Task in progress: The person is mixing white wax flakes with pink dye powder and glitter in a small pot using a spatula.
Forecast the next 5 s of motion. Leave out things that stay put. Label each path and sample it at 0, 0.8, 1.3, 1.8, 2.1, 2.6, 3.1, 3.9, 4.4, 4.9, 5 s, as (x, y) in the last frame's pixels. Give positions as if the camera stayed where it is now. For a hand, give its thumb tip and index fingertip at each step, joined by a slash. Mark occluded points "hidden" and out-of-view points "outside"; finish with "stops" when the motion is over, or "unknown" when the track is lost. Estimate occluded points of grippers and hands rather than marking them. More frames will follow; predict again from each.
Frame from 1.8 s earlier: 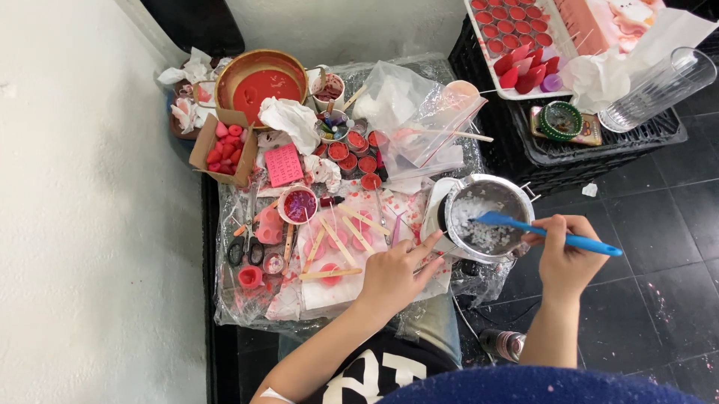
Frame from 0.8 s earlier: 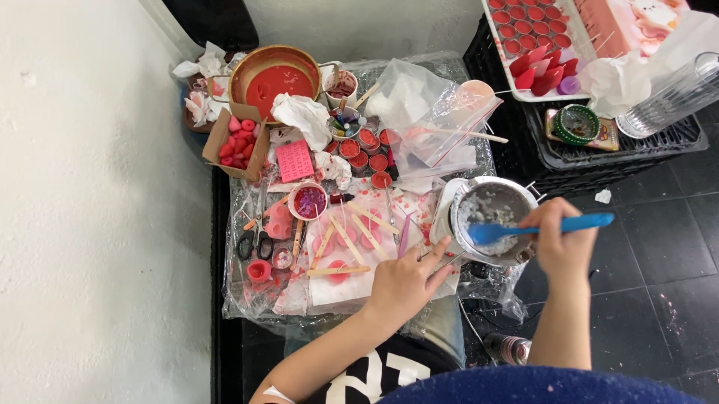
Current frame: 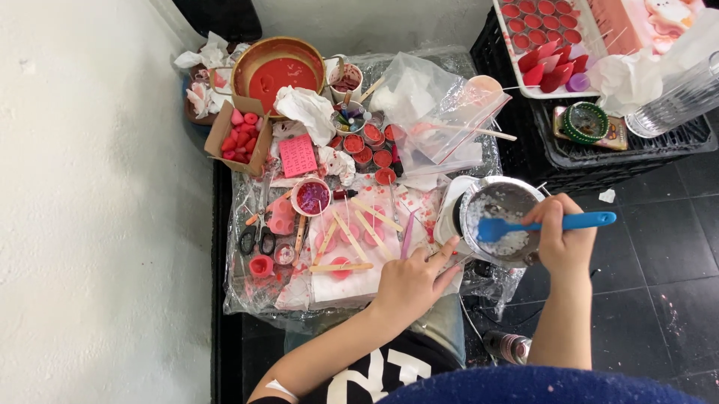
blue silicone spatula: (545, 224) (550, 216) (558, 212) (560, 230) (561, 224) (547, 221) (550, 224) (562, 230) (551, 236) stops
right hand: (565, 197)/(547, 219) (573, 192)/(552, 213) (566, 190)/(547, 210) (545, 228)/(559, 219) (548, 222)/(548, 216) (539, 221)/(537, 215) (536, 220)/(540, 213) (551, 216)/(548, 223) (552, 218)/(547, 223) (540, 214)/(533, 220) (540, 215)/(533, 221)

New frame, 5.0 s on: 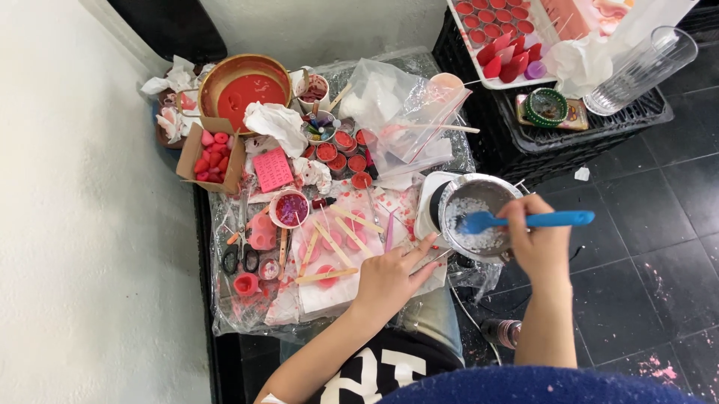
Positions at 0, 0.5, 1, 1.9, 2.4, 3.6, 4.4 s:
blue silicone spatula: (525, 220) (536, 216) (565, 230) (545, 232) (532, 225) (537, 211) (527, 225)
right hand: (514, 205)/(509, 212) (526, 195)/(516, 208) (546, 207)/(532, 221) (523, 207)/(514, 217) (511, 204)/(506, 218) (520, 193)/(507, 211) (511, 204)/(502, 216)

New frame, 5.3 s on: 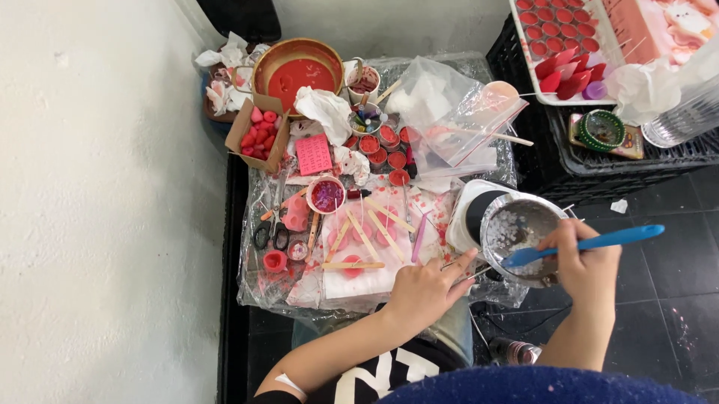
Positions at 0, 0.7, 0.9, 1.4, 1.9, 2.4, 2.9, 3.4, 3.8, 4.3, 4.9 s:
blue silicone spatula: (581, 245) (571, 236) (576, 233) (568, 233) (603, 250) (561, 232) (573, 250) (579, 241) (603, 258) (606, 283) (554, 235)
left hand: (473, 285)/(474, 249) (473, 285)/(474, 250) (474, 283)/(476, 247) (473, 283)/(474, 247) (470, 285)/(473, 249) (467, 281)/(472, 246) (468, 280)/(471, 248) (463, 275)/(462, 242) stops
right hand: (563, 220)/(546, 239) (552, 212)/(539, 228) (555, 209)/(541, 227) (546, 210)/(537, 221) (561, 240)/(571, 231) (537, 234)/(535, 223) (540, 243)/(539, 252) (544, 226)/(545, 234) (572, 236)/(581, 234) (595, 261)/(606, 260) (536, 228)/(537, 220)

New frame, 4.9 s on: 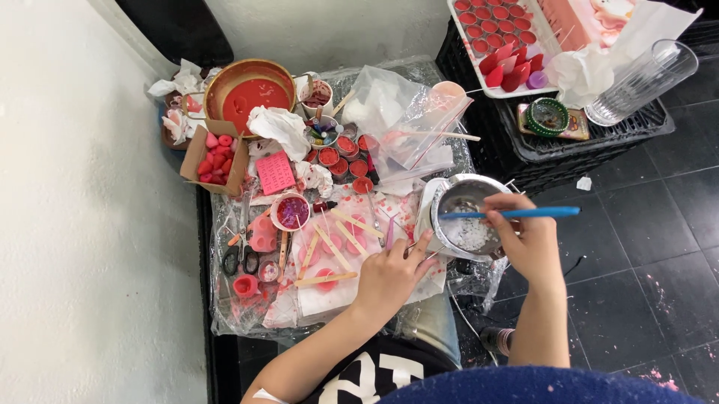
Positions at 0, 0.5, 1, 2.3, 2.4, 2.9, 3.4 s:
blue silicone spatula: (510, 213) (531, 217) (513, 229) (530, 226) (518, 222) (546, 224) (528, 226)
right hand: (493, 209)/(493, 201) (513, 206)/(511, 219) (496, 210)/(493, 220) (502, 224)/(513, 226) (492, 221)/(502, 228) (519, 222)/(525, 214) (504, 226)/(508, 218)

